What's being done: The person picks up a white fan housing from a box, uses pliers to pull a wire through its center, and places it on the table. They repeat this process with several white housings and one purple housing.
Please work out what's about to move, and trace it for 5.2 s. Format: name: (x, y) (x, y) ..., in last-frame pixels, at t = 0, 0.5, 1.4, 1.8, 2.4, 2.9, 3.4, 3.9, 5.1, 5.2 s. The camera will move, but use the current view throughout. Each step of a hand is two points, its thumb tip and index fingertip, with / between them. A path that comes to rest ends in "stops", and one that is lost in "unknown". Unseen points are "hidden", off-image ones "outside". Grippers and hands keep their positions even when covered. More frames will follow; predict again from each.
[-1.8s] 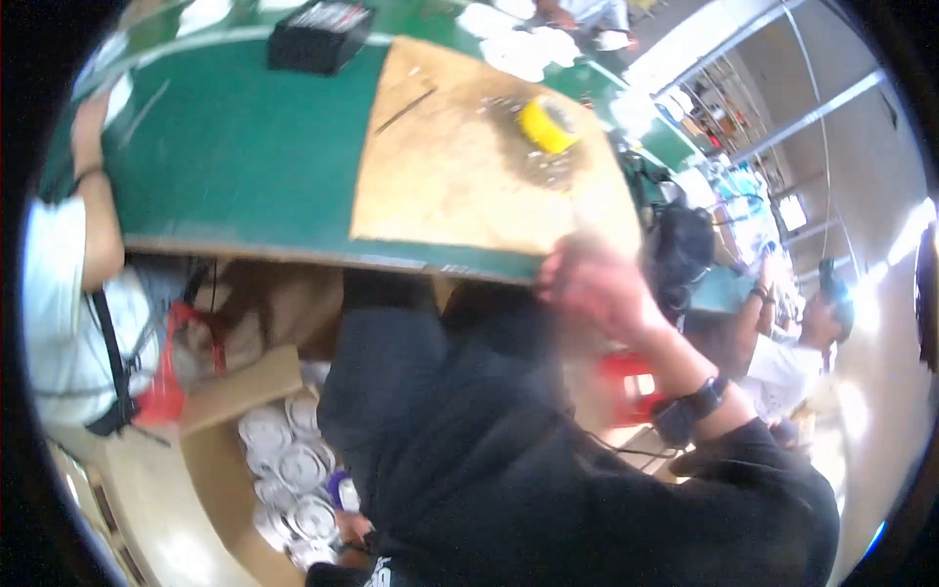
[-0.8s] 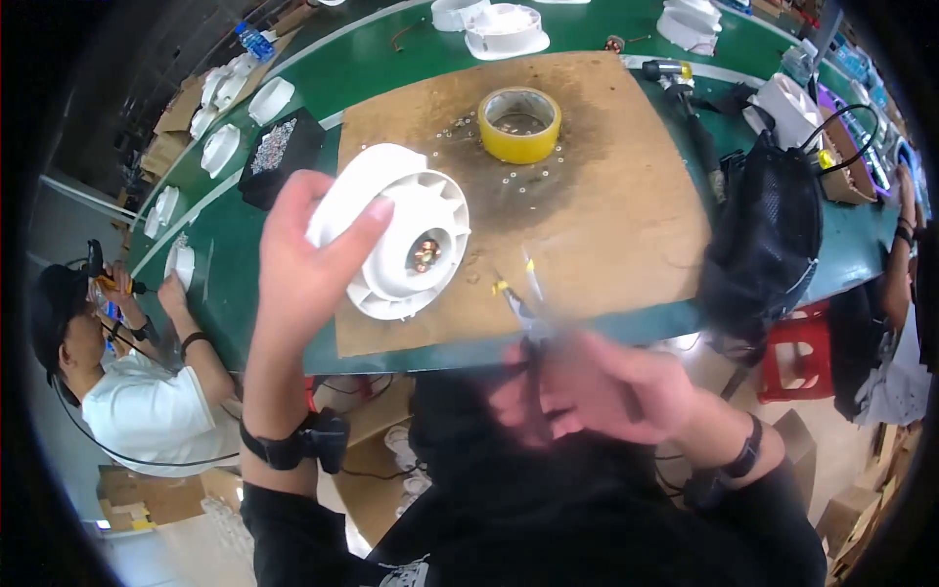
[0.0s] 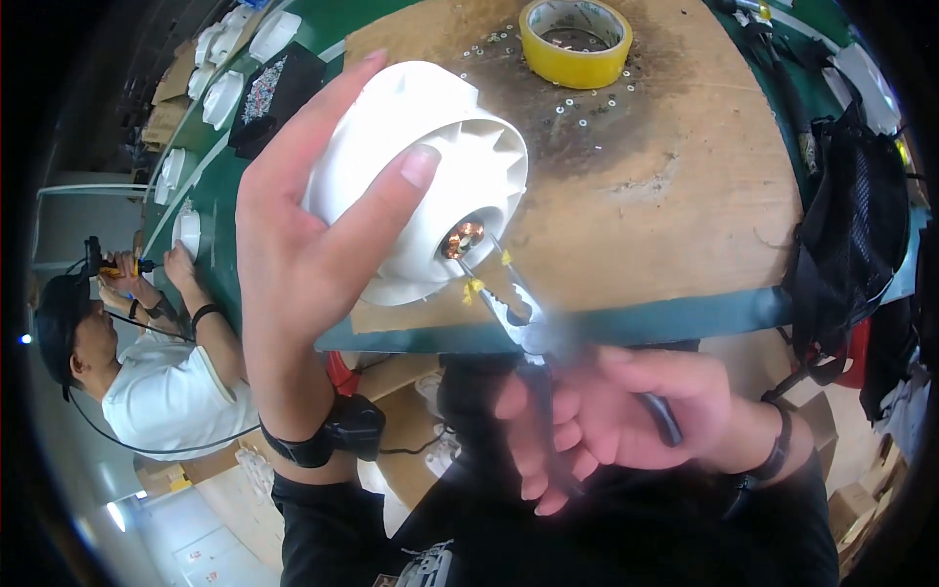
black-handled pliers: (537, 346) (531, 332) (522, 331) (521, 365) (508, 343) (517, 326) (597, 356) (535, 347) (522, 328) (510, 334)
white fan housing: (418, 183) (420, 183) (424, 186) (443, 206) (443, 211) (424, 198) (411, 204) (409, 207) (404, 204) (402, 204)
left hand: (410, 160)/(383, 69) (413, 164)/(392, 74) (444, 173)/(402, 148) (468, 232)/(421, 162) (481, 199)/(403, 175) (454, 137)/(384, 151) (437, 120)/(386, 141) (434, 117)/(398, 130) (421, 116)/(394, 129) (414, 112)/(390, 128)
right hand: (605, 339)/(507, 405) (604, 308)/(496, 404) (567, 342)/(543, 401) (573, 378)/(548, 429) (519, 376)/(513, 410) (514, 427)/(552, 371) (590, 482)/(552, 387) (564, 441)/(528, 406) (590, 343)/(498, 370) (599, 339)/(474, 381)

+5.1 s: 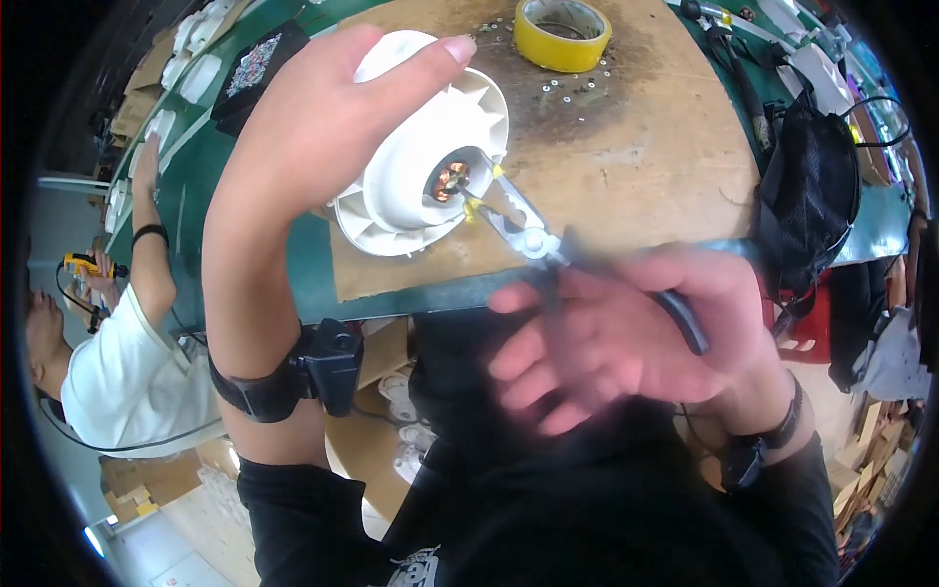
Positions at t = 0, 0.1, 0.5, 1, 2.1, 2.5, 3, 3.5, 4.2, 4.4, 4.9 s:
black-handled pliers: (543, 252) (537, 253) (536, 260) (550, 250) (545, 253) (549, 261) (527, 294) (533, 309) (646, 334) (757, 314) (825, 264)
white fan housing: (423, 147) (421, 146) (419, 143) (420, 144) (443, 155) (446, 150) (434, 167) (421, 153) (507, 60) (543, 92) (747, 266)
left hand: (466, 59)/(414, 85) (460, 55)/(411, 83) (456, 52)/(409, 83) (459, 53)/(402, 93) (481, 106)/(425, 84) (480, 102)/(418, 85) (464, 148)/(416, 109) (418, 206)/(345, 103) (481, 139)/(337, 24) (423, 15)/(442, 14) (737, 169)/(720, 162)
right hand: (614, 252)/(512, 308) (627, 240)/(491, 318) (631, 247)/(483, 333) (615, 287)/(517, 300) (579, 327)/(551, 316) (588, 338)/(564, 318) (558, 370)/(536, 332) (559, 391)/(561, 328) (696, 432)/(634, 385) (755, 385)/(707, 319) (800, 293)/(783, 269)

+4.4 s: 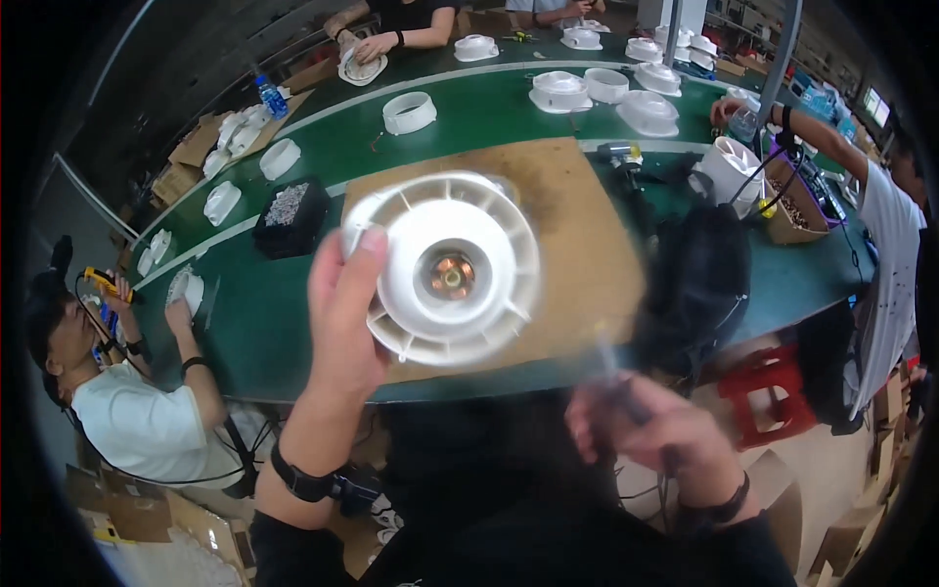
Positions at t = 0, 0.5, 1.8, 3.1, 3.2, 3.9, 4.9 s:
black-handled pliers: (619, 389) (714, 338) (796, 272) (525, 300) (525, 301) (465, 375) (440, 361)
white fan housing: (443, 269) (616, 358) hidden hidden hidden hidden hidden
white fan housing: hidden hidden hidden (386, 503) (382, 506) (297, 458) (391, 278)
copper-wound motor coil with wire: hidden hidden hidden hidden hidden (316, 490) (405, 310)
left hand: (382, 234)/(397, 223) (572, 292)/(587, 288) (354, 529)/(364, 530) (389, 486)/(388, 490) (381, 493)/(381, 496) (239, 447)/(249, 429) (395, 248)/(396, 220)
right hand: (623, 441)/(579, 399) (686, 369)/(674, 355) (799, 239)/(783, 214) (527, 301)/(518, 285) (528, 299)/(517, 285) (493, 353)/(459, 393) (478, 341)/(421, 400)

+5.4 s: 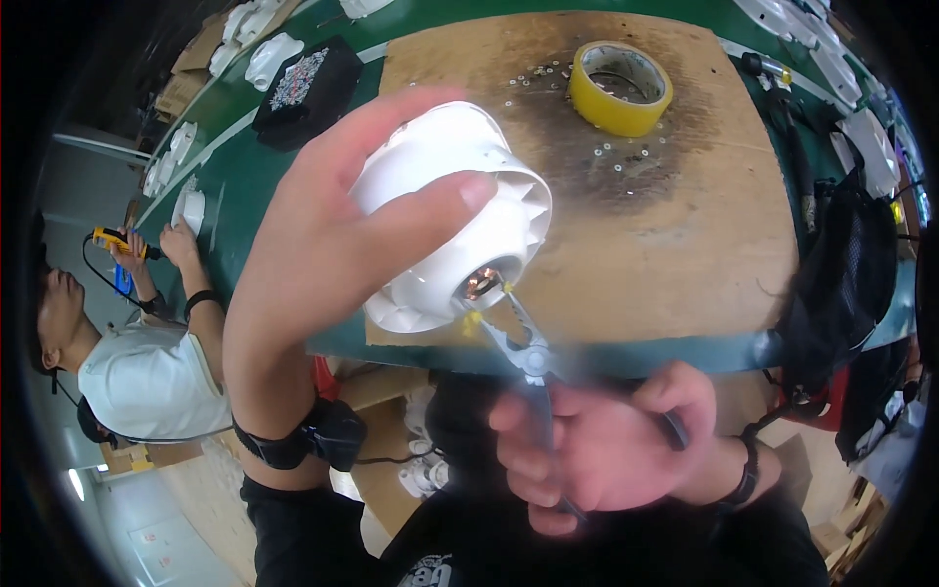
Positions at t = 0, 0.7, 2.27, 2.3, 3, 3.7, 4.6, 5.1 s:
black-handled pliers: (537, 367) (541, 370) (565, 389) (576, 387) (594, 350) (592, 332) (676, 390) (766, 130)
white fan housing: (452, 220) (451, 221) (464, 217) (464, 218) (470, 228) (486, 228) (456, 208) (409, 121)
copper-wound motor coil with wire: (481, 283) (481, 287) (485, 280) (485, 280) (491, 297) (510, 323) (610, 423) (737, 74)
left hand: (472, 189)/(465, 111) (474, 192)/(472, 112) (494, 175)/(466, 119) (494, 176)/(464, 119) (501, 191)/(476, 122) (522, 172)/(488, 124) (501, 171)/(446, 95) (360, 55)/(387, 71)
right hand: (654, 390)/(486, 418) (663, 393)/(502, 431) (631, 442)/(563, 400) (634, 439)/(569, 398) (632, 375)/(585, 395) (624, 326)/(630, 403) (695, 401)/(683, 458) (768, 124)/(764, 172)

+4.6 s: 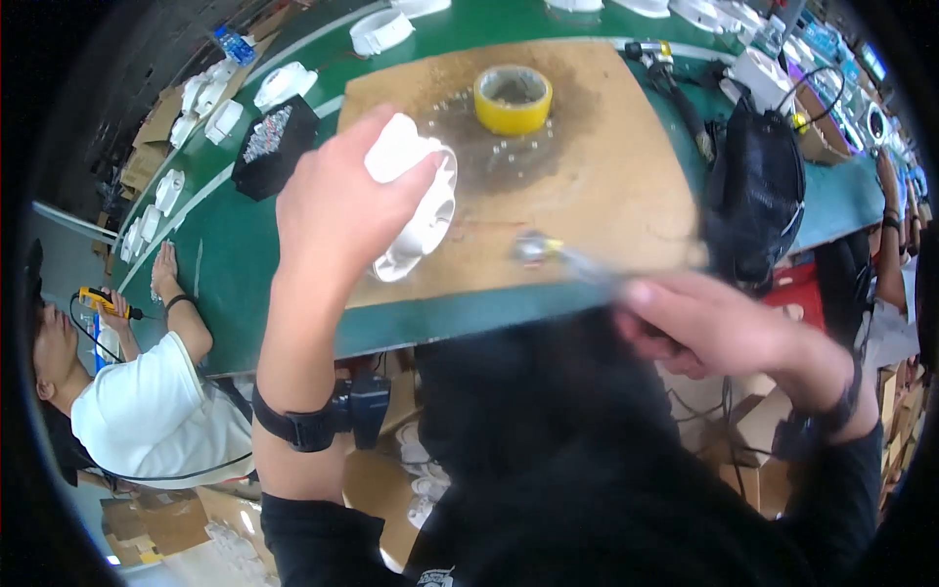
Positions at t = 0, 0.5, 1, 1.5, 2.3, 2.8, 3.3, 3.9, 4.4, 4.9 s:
black-handled pliers: (605, 279) (639, 94) (577, 54) (615, 103) (638, 174) (623, 178) (613, 187) (596, 214) (568, 292) (494, 299)
white fan housing: (411, 198) (368, 149) (420, 53) (469, 27) (469, 27) (469, 27) (469, 27) (469, 27) (469, 27) hidden
white fan housing: hidden hidden hidden hidden hidden hidden (437, 491) (394, 495) (371, 227) (416, 215)
copper-wound motor coil with wire: (528, 248) (597, 59) (551, 23) (564, 16) hidden hidden hidden hidden hidden hidden
left hand: (437, 159)/(394, 121) (329, 102)/(346, 116) (394, 51)/(420, 65) (393, 57)/(399, 69) (427, 493)/(434, 490) (451, 470)/(446, 462) (460, 465)/(454, 463) (362, 502)/(363, 493) (323, 140)/(342, 150) (392, 121)/(394, 155)
right hand: (621, 279)/(641, 341) (638, 89)/(647, 127) (564, 58)/(568, 68) (606, 97)/(600, 112) (645, 177)/(615, 166) (620, 192)/(610, 178) (608, 214)/(606, 195) (596, 243)/(577, 220) (609, 284)/(532, 323) (549, 297)/(479, 362)

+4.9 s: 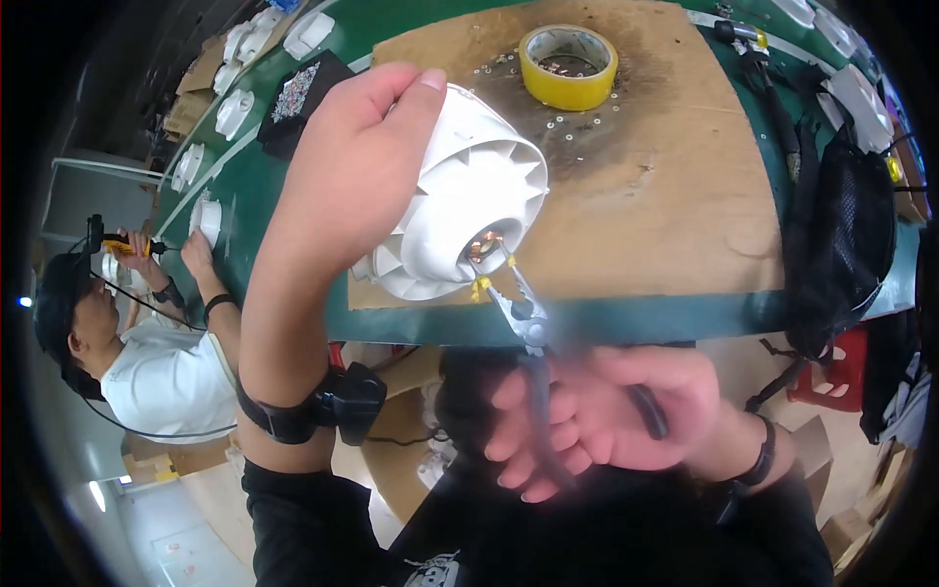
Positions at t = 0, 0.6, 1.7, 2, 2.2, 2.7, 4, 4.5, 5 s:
black-handled pliers: (534, 332) (521, 321) (544, 314) (555, 322) (571, 315) (558, 313) (555, 285) (555, 306) (561, 315)
white fan housing: (458, 198) (459, 198) (478, 219) (491, 216) (477, 207) (450, 195) (463, 202) stops
left hand: (434, 77)/(438, 119) (438, 79)/(437, 127) (548, 133)/(490, 108) (546, 97)/(483, 105) (540, 85)/(475, 97) (518, 76)/(476, 115) (486, 80)/(459, 94) (480, 79)/(463, 90) (476, 76)/(466, 81)
right hand: (602, 347)/(500, 402) (602, 330)/(491, 385) (596, 370)/(536, 376) (558, 391)/(589, 360) (589, 390)/(600, 332) (584, 344)/(539, 345) (577, 275)/(601, 359) (561, 322)/(584, 377) (571, 320)/(589, 385)

